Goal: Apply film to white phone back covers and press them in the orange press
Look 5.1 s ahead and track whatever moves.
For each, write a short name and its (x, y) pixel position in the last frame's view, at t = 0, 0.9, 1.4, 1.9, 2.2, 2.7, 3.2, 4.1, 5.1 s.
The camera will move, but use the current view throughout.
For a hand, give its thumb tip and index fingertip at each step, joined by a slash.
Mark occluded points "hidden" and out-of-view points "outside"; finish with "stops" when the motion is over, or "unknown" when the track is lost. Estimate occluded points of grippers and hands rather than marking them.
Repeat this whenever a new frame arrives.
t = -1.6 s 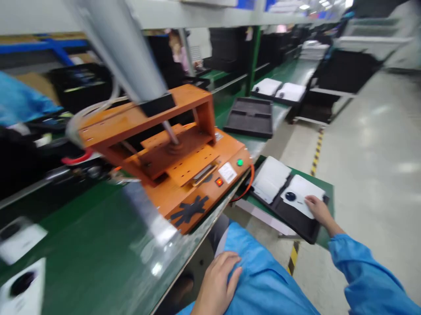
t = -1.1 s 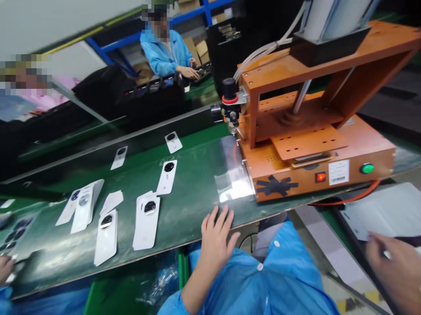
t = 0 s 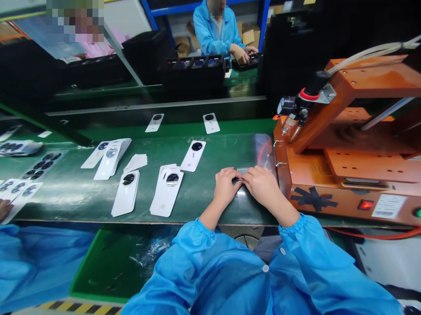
white phone back cover: (211, 123) (211, 123) (226, 117) (224, 118) (224, 164) (234, 209) stops
small clear film piece: hidden (254, 196) (251, 206) (248, 208) (253, 207) (243, 195) (225, 195) stops
left hand: (241, 181)/(242, 180) (253, 195)/(251, 173) (238, 120)/(233, 116) (231, 115)/(225, 112) (216, 168)/(219, 158) (242, 235)/(233, 215) (246, 235)/(235, 215) (246, 234)/(236, 215) (243, 237)/(235, 217)
right hand: (244, 179)/(245, 179) (258, 197)/(255, 194) (262, 210)/(259, 209) (260, 211)/(256, 209) (262, 207)/(260, 207) (246, 191)/(246, 196) (229, 191)/(229, 195) (231, 190)/(231, 192) (245, 206)/(240, 201)

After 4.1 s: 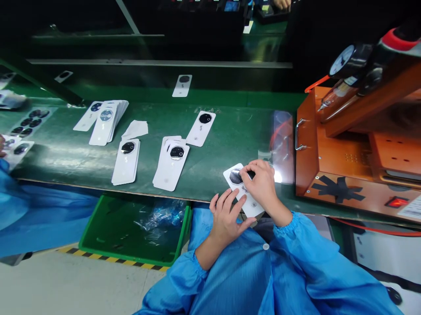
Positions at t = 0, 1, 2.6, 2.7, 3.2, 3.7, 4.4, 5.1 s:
white phone back cover: hidden hidden hidden hidden outside (420, 214) (332, 258) (378, 240)
white phone back cover: (243, 190) (246, 193) (266, 201) (279, 208) outside outside (400, 165) (392, 167)
left hand: (255, 217)/(245, 198) (251, 220)/(245, 199) (252, 213)/(259, 210) (257, 221)/(267, 213) outside unknown
right hand: (243, 171)/(242, 174) (259, 190)/(254, 184) (275, 223)/(266, 215) (297, 236)/(283, 222) outside outside (406, 173)/(396, 167) outside

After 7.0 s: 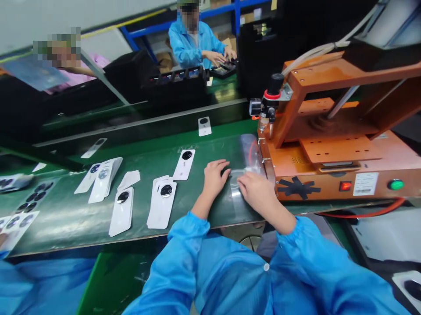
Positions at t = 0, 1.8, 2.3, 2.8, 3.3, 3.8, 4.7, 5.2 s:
white phone back cover: (205, 126) hidden (216, 169) (229, 210) stops
small clear film piece: hidden hidden (246, 199) (232, 194) (220, 196) stops

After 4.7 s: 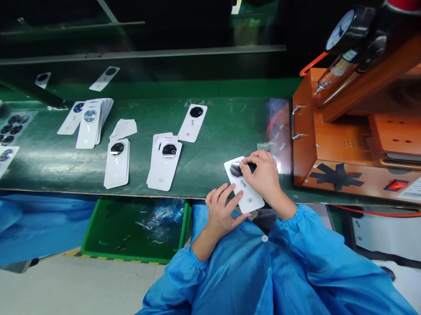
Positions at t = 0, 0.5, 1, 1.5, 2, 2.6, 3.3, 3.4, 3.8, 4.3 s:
white phone back cover: hidden hidden hidden hidden hidden hidden outside outside (333, 237) (356, 226)
white phone back cover: (244, 185) (244, 186) (272, 192) outside outside outside outside outside (411, 144) (404, 145)
left hand: (250, 212)/(242, 193) (250, 216)/(242, 194) (252, 209)/(253, 183) (359, 165)/(348, 168) (384, 168)/(371, 170) (398, 172)/(378, 173) outside outside (315, 223)/(305, 233) (323, 226)/(317, 229)
right hand: (243, 163)/(243, 164) (259, 215)/(251, 199) (298, 224)/(285, 211) outside outside outside outside outside outside/(412, 150) (416, 170)/(397, 153)

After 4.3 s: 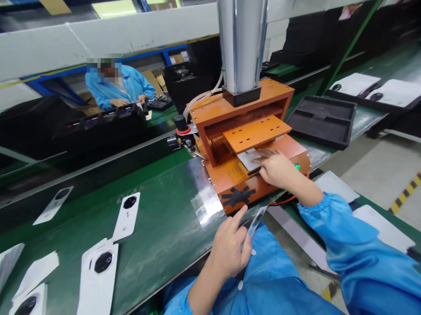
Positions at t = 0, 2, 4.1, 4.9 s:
white phone back cover: (255, 224) (328, 235) stops
left hand: (246, 237)/(247, 242) (203, 267)/(200, 248) outside (89, 204)/(84, 202)

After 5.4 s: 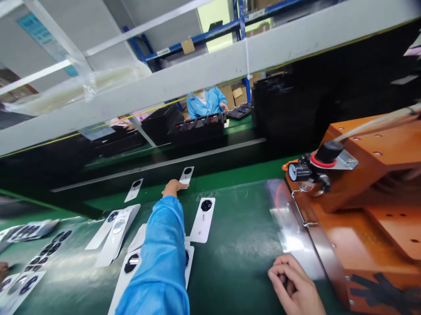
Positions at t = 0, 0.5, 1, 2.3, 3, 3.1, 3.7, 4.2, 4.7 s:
white phone back cover: (186, 177) (219, 265) outside outside outside outside outside outside outside
small clear film piece: hidden hidden (276, 277) (250, 281) (251, 283) (251, 287) (252, 283) hidden hidden
left hand: (184, 180)/(180, 177) (198, 233)/(203, 221) outside outside outside outside outside outside outside
right hand: (271, 278)/(271, 282) (282, 278)/(283, 287) (277, 272)/(280, 278) (254, 269)/(257, 277) (256, 273)/(254, 271) (260, 277)/(257, 270) outside outside unknown

